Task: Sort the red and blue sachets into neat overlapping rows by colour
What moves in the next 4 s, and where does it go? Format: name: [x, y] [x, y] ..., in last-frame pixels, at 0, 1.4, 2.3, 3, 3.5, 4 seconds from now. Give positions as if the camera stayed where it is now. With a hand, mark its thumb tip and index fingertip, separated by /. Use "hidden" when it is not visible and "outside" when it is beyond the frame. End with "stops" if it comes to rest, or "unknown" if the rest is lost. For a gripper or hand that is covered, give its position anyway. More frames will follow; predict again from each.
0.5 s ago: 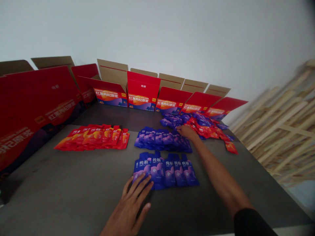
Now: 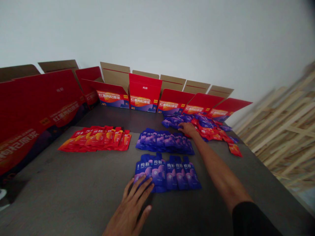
blue sachet: [181, 127] [170, 173] stops
left hand: [147, 205]/[155, 185] [145, 203]/[158, 189] [144, 204]/[159, 190] [143, 204]/[156, 188] stops
right hand: [179, 129]/[179, 126] [175, 180]/[169, 177] [174, 185]/[171, 179] [198, 119]/[206, 120] unknown

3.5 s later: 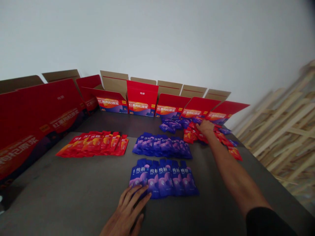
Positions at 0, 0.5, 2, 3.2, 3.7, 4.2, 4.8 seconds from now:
blue sachet: hidden [214, 123] [181, 181] [179, 179] stops
blue sachet: hidden hidden hidden [214, 126] [159, 173] [149, 177] [149, 178]
left hand: [138, 211]/[151, 194] [138, 208]/[152, 193] [160, 195]/[171, 186] [163, 208]/[178, 209] [140, 189]/[145, 178] [140, 191]/[149, 179] [143, 194]/[151, 181]

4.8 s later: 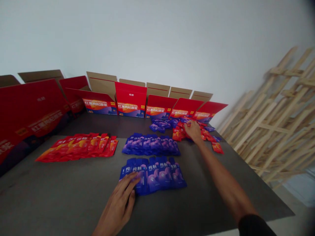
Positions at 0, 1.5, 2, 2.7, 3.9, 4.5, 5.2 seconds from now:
blue sachet: [188, 124] [159, 160] [148, 174] stops
blue sachet: hidden hidden hidden hidden [163, 124] [165, 124] [158, 169]
left hand: [133, 192]/[140, 178] [137, 194]/[144, 178] [138, 194]/[146, 180] [139, 195]/[146, 180] [138, 197]/[145, 181] [130, 194]/[140, 186] [135, 204]/[144, 200]
right hand: [185, 124]/[187, 123] [166, 167]/[158, 163] [153, 185]/[147, 183] [153, 194]/[147, 181] [162, 124]/[162, 122] [167, 122]/[168, 122] [164, 177]/[157, 174]

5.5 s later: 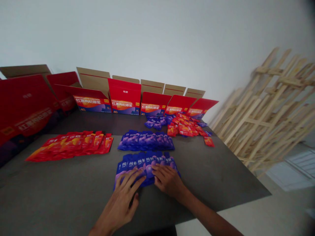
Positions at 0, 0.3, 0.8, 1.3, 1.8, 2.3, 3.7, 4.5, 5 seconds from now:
blue sachet: hidden hidden hidden [157, 126] [160, 124] [170, 122] [147, 168] stops
blue sachet: hidden hidden hidden hidden hidden hidden hidden [151, 124] [158, 118]
left hand: [134, 193]/[147, 176] [134, 192]/[146, 176] [134, 194]/[146, 177] [132, 195]/[145, 180] [132, 195]/[144, 179] [131, 191]/[141, 179] [133, 189]/[139, 175] [122, 186]/[128, 176] [121, 186]/[128, 177]
right hand: [157, 176]/[150, 174] [157, 179]/[151, 172] [159, 171]/[154, 167] [156, 128]/[155, 125] [158, 127]/[158, 125] [177, 130]/[173, 125] [157, 149]/[153, 146] [149, 125]/[150, 123] [158, 116]/[158, 117]

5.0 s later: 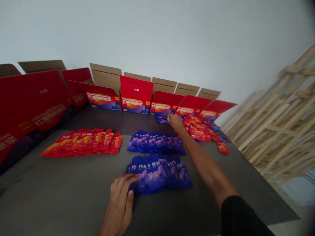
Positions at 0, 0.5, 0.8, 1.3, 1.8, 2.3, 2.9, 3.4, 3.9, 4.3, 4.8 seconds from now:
blue sachet: [168, 118] [151, 163] [148, 169] [146, 171] [147, 170] [147, 171] [147, 174] [147, 174] [147, 174] [147, 174] hidden
blue sachet: hidden hidden hidden hidden hidden hidden hidden [174, 122] [174, 121] [182, 117] [152, 170]
left hand: [131, 191]/[138, 181] [137, 192]/[143, 178] [140, 191]/[146, 174] [141, 191]/[146, 175] [141, 191]/[147, 175] [141, 192]/[147, 178] [140, 192]/[146, 176] [137, 193]/[143, 179] [137, 194]/[143, 180] [138, 194]/[145, 180] [142, 194]/[149, 179]
right hand: [168, 117]/[169, 117] [156, 175]/[150, 169] [149, 186]/[145, 179] [148, 186]/[145, 178] [147, 191]/[145, 184] [148, 190]/[145, 184] [179, 142]/[175, 140] [171, 126]/[172, 123] [173, 125]/[173, 124] [184, 120]/[182, 118] [153, 182]/[151, 176]

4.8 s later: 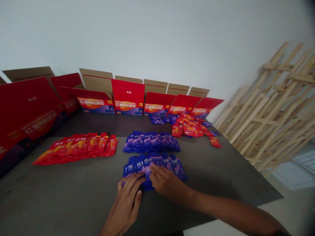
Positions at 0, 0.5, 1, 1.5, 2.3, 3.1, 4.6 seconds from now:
blue sachet: [148, 168] [148, 168] [148, 168] [149, 170] [142, 199] [172, 206] [191, 165]
left hand: [140, 192]/[146, 177] [140, 191]/[144, 180] [140, 191]/[145, 179] [140, 191]/[145, 178] [132, 198]/[138, 194] [171, 207]/[170, 193] [179, 226]/[189, 214]
right hand: [150, 180]/[148, 174] [150, 186]/[147, 178] [150, 182]/[149, 180] [151, 184]/[150, 182] outside [182, 202]/[180, 192] [195, 160]/[194, 163]

